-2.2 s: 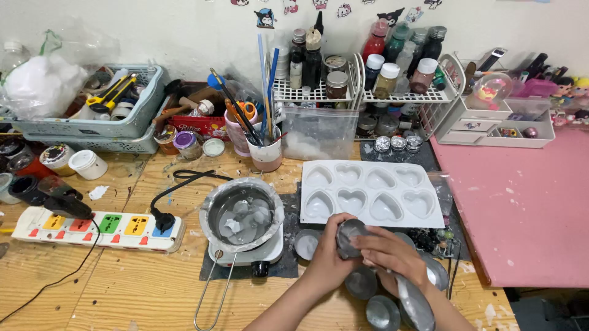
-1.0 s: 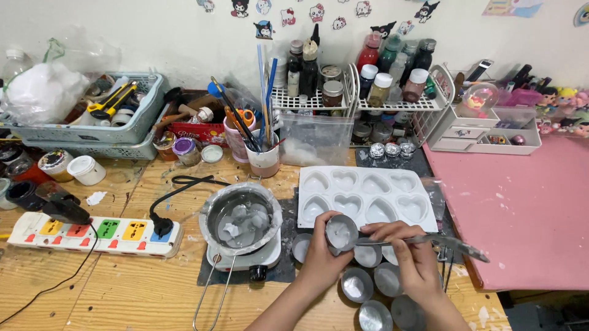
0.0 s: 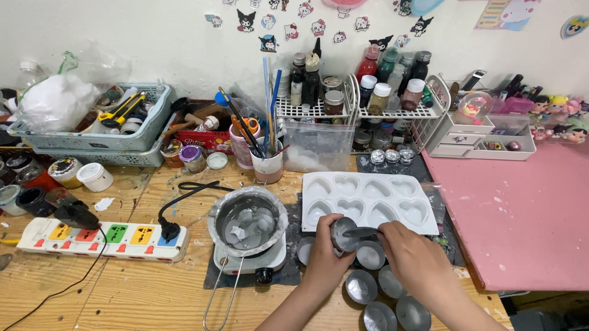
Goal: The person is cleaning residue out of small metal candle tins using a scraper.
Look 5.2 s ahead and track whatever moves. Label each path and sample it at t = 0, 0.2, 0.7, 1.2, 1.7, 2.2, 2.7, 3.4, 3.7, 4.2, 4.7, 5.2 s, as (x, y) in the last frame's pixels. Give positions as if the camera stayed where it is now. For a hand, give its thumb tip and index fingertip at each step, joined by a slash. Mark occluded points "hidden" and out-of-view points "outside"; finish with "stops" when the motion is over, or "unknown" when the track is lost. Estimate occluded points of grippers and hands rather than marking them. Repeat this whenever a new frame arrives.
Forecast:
metal spoon: (377, 233) (364, 234) (367, 235) (378, 240) (369, 241) (361, 241) (357, 247) (346, 234) (271, 207) (322, 207) (359, 244) (355, 243)
small metal candle tin: (345, 234) (348, 236) (352, 238) (361, 247) (350, 245) (352, 250) (351, 250) (334, 241) (346, 251) stops
left hand: (358, 249)/(340, 217) (358, 254)/(342, 219) (328, 231)/(345, 217) (333, 231)/(360, 233) (326, 237)/(350, 230) (329, 234)/(353, 236) (329, 233)/(352, 236) (309, 236)/(326, 223) (328, 232)/(342, 226) (318, 235)/(342, 224) (324, 237)/(345, 228) (322, 241)/(344, 232)
right hand: (383, 241)/(384, 230) (387, 252)/(378, 233) (393, 255)/(383, 239) (402, 259)/(396, 241) (394, 259)/(391, 249) (388, 256)/(384, 249) (385, 260)/(382, 254) (340, 234)/(362, 245) (277, 211)/(289, 204) (326, 211)/(334, 203) (388, 257)/(381, 247) (380, 261)/(376, 248)

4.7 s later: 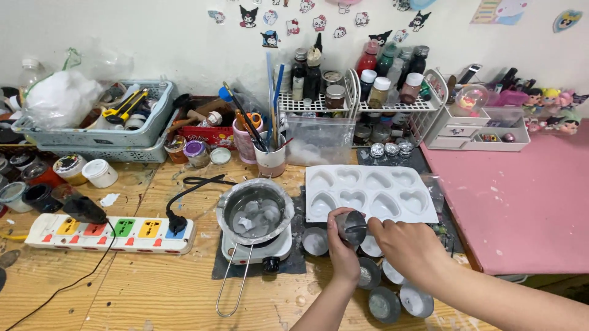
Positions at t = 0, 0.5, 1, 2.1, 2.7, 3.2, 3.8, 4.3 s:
metal spoon: (363, 226) (358, 226) (358, 228) (364, 229) (302, 187) (295, 188) (366, 227) (373, 230)
small metal candle tin: (352, 227) (349, 231) (354, 235) (359, 232) (347, 225) (347, 227) (356, 231) (363, 237)
left hand: (329, 220)/(349, 212) (327, 223)/(347, 216) (339, 215)/(360, 225) (344, 215)/(362, 222) (325, 210)/(346, 211) (326, 215)/(340, 208) (332, 220)/(356, 218) (346, 222)/(366, 225)
right hand: (390, 237)/(383, 228) (382, 241)/(378, 230) (380, 244)/(378, 240) (370, 242)/(376, 243) (300, 189)/(313, 192) (287, 199)/(306, 185) (397, 239)/(394, 234) (395, 247)/(389, 242)

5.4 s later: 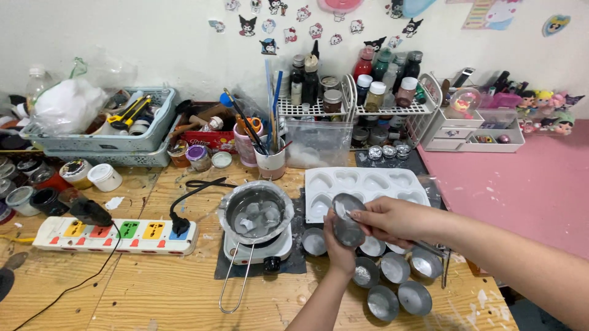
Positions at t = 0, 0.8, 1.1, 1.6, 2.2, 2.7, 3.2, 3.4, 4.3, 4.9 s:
metal spoon: (377, 222) (334, 189) (374, 223) (289, 185) (304, 192) (387, 231) (447, 257) (464, 263) (456, 284) (418, 246)
small metal candle tin: (348, 230) (354, 228) (355, 233) (267, 193) (254, 194) (362, 309) (342, 272) (344, 271) stops
small metal candle tin: (414, 298) (414, 298) (414, 298) (414, 298) (414, 298) (414, 298) (414, 298) (414, 298) (434, 286) (411, 239)
left hand: (331, 224)/(333, 208) (334, 214)/(355, 215) (325, 222)/(346, 222) (277, 186)/(259, 180) (262, 207)/(247, 177) outside/(345, 280) (352, 288)/(331, 258) (356, 287)/(332, 253) (428, 304)/(421, 261) (402, 256)/(398, 222)
right hand: (353, 214)/(372, 236) (336, 195)/(350, 191) (385, 233)/(396, 226) (310, 190)/(305, 181) (314, 195)/(320, 192) (390, 240)/(383, 233) (455, 270)/(447, 262) (458, 272)/(453, 264) (446, 293)/(443, 287) (431, 255)/(429, 247)

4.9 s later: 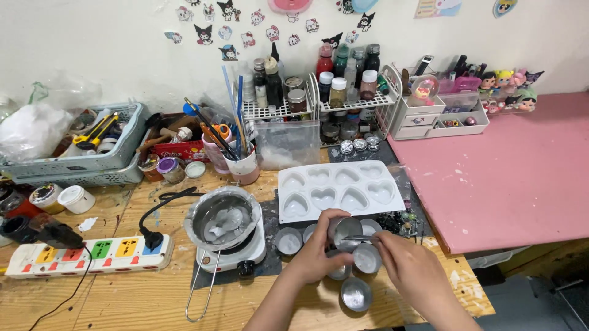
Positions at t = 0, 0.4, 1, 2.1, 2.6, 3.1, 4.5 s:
metal spoon: (366, 238) (342, 225) (330, 229) (319, 232) (315, 226) (315, 228) (354, 258)
small metal candle tin: (346, 233) (327, 232) (315, 235) (312, 241) (305, 233) (309, 233) (314, 237)
left hand: (347, 250)/(345, 217) (307, 220)/(329, 215) (297, 216)/(320, 225) (302, 224)/(317, 236) (290, 221)/(309, 226) (298, 215)/(308, 241) (299, 227)/(321, 230)
right hand: (378, 246)/(377, 238) (364, 240)/(361, 233) (353, 244)/(350, 234) (347, 244)/(344, 238) (341, 235)/(341, 231) (340, 233)/(339, 224) (323, 246)/(339, 263)

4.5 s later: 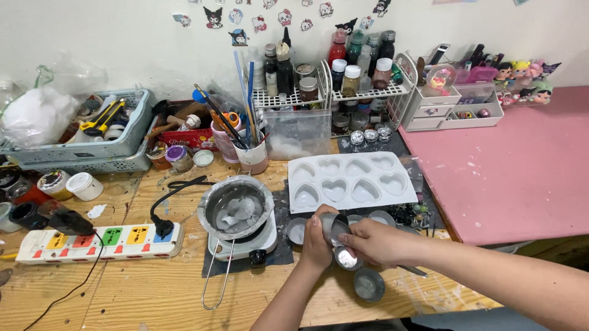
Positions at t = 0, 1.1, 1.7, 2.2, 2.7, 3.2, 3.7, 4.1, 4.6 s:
metal spoon: (373, 249) (272, 185) (326, 195) (337, 223) (332, 223) (344, 227) (334, 218) (324, 209) (253, 188)
small metal candle tin: (334, 228) (323, 223) (322, 225) (329, 227) (329, 228) (340, 232) (334, 228) (318, 219) (324, 225)
left hand: (317, 217)/(338, 221) (299, 208)/(320, 207) (299, 211)/(326, 208) (311, 210)/(336, 222) (309, 213)/(335, 221) (323, 213)/(343, 227) (320, 209)/(335, 229) (294, 209)/(320, 217) (300, 206)/(324, 225)
right hand: (341, 237)/(357, 254) (259, 200)/(288, 187) (336, 200)/(339, 195) (363, 230)/(361, 222) (361, 238)/(355, 229) (359, 245)/(355, 239) (358, 248)/(348, 239) (317, 210)/(331, 227) (244, 209)/(267, 181)

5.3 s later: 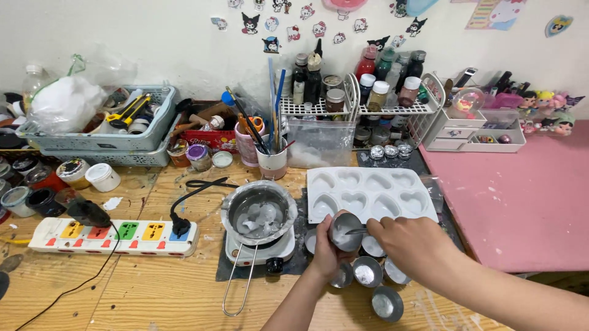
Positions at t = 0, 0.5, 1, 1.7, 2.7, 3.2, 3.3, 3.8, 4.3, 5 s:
metal spoon: (361, 230) (356, 231) (357, 226) (360, 229) (279, 186) (353, 221) (353, 220) (344, 223) (357, 221) (353, 236)
left hand: (325, 214)/(352, 228) (331, 215)/(356, 228) (334, 215)/(355, 226) (339, 214)/(358, 234) (327, 209)/(359, 229) (320, 215)/(344, 219) (319, 215)/(343, 220) (319, 216)/(342, 223) (323, 211)/(349, 225) (339, 219)/(351, 241)
right hand: (395, 245)/(383, 231) (382, 247)/(381, 241) (376, 241)/(374, 233) (379, 254)/(369, 244) (277, 206)/(282, 177) (369, 228)/(373, 222) (376, 234)/(376, 228) (368, 240)/(366, 232) (384, 235)/(382, 228) (375, 249)/(376, 244)

